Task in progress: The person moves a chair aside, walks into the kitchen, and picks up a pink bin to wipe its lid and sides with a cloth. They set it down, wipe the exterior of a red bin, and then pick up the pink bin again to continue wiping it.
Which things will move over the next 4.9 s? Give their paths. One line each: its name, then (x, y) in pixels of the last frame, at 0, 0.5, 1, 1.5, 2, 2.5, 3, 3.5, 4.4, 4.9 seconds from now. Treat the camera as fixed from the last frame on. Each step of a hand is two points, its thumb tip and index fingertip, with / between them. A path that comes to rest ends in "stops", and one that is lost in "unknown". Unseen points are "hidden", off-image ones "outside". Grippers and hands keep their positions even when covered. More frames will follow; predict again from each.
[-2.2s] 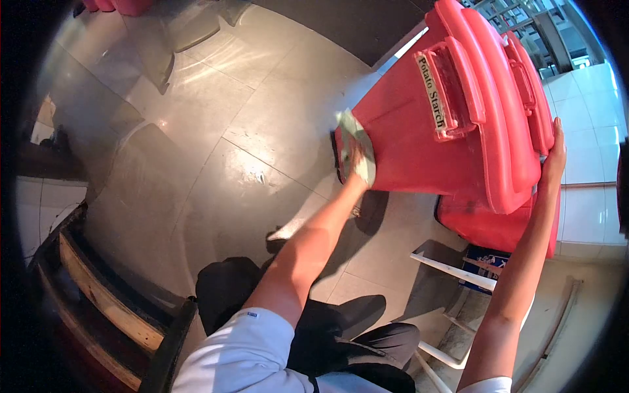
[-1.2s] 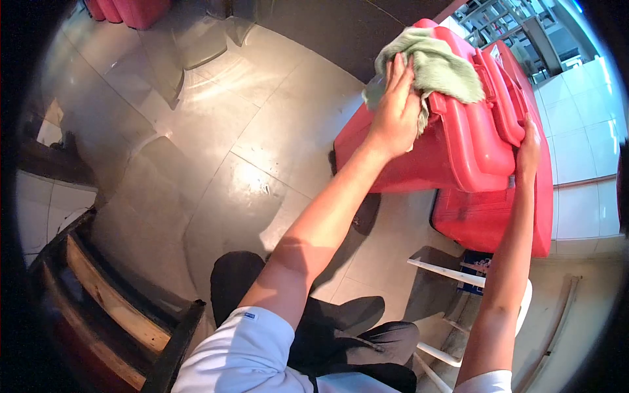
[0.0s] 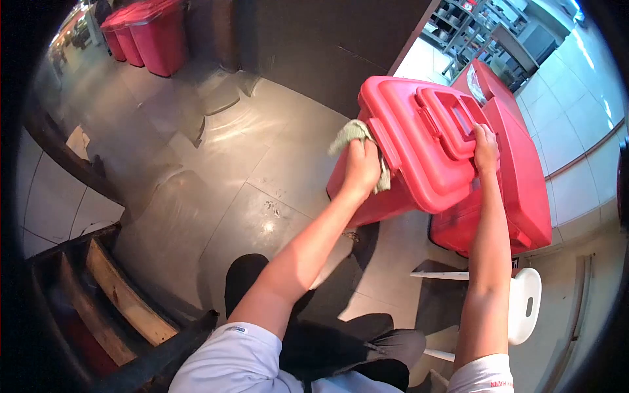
pink lidded bin labeled Potato Starch: (413, 149) (409, 153) (415, 151) (433, 160) (446, 168) (450, 177) (451, 178) (453, 177) (451, 178) (448, 177)
light green cloth: (358, 143) (313, 139) (335, 174) (376, 129) (411, 164) (430, 182) (399, 143) (433, 199) (425, 183) (371, 238)
left hand: (366, 133)/(371, 132) (330, 143)/(343, 139) (351, 177)/(357, 165) (377, 142)/(374, 135) (411, 185)/(422, 155) (424, 203)/(442, 179) (389, 165)/(397, 154) (434, 216)/(451, 205) (404, 204)/(434, 193) (366, 230)/(368, 221)
right hand: (473, 128)/(470, 122) (476, 136)/(475, 145) (476, 135)/(475, 144) (473, 135)/(478, 143) (476, 137)/(479, 145) stops

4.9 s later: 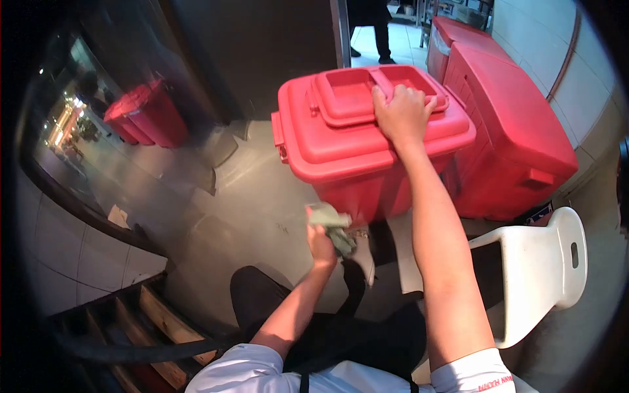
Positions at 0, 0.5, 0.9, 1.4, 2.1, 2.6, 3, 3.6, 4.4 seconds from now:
pink lidded bin labeled Potato Starch: (371, 142) (346, 139) (360, 143) (357, 145) (361, 142) (349, 138) (351, 137) (350, 136) (386, 133)
light green cloth: (332, 226) (306, 178) (325, 192) (323, 200) (321, 208) (323, 187) (313, 162) (329, 211) (399, 234)
left hand: (322, 219)/(325, 211) (315, 181)/(317, 170) (333, 201)/(335, 195) (326, 202)/(328, 201) (327, 205)/(333, 208) (327, 196)/(331, 191) (319, 170)/(324, 160) (331, 215)/(334, 215) (393, 214)/(391, 201)
right hand: (379, 90)/(398, 95) (383, 86)/(401, 93) (408, 80)/(415, 79) (384, 89)/(397, 81) (402, 80)/(414, 75) (393, 82)/(402, 77) (397, 83)/(404, 81) (392, 83)/(399, 89) (407, 232)/(408, 224)

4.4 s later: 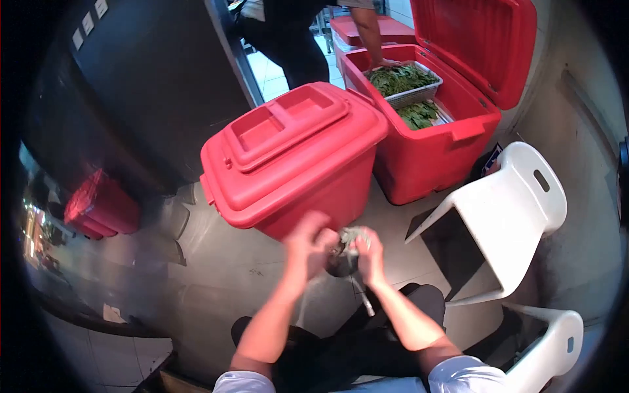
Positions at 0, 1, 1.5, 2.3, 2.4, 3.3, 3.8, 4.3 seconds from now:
pink lidded bin labeled Potato Starch: (295, 162) (297, 170) (285, 196) (295, 205) (293, 206) stops
light green cloth: (352, 242) (383, 169) (365, 208) (350, 249) (339, 260) (330, 260) (350, 203) (357, 201)
left hand: (329, 231)/(323, 219) (210, 160)/(207, 148) (235, 132)/(235, 130) (253, 128)/(263, 137) (248, 128)/(259, 134) (248, 128)/(259, 137) (250, 129)/(260, 133) (241, 129)/(253, 132)
right hand: (358, 237)/(358, 229) (368, 145)/(382, 143) (344, 229)/(349, 216) (349, 247)/(347, 247) (330, 258)/(326, 255) (321, 266)/(324, 259) (349, 214)/(348, 208) (358, 213)/(355, 210)

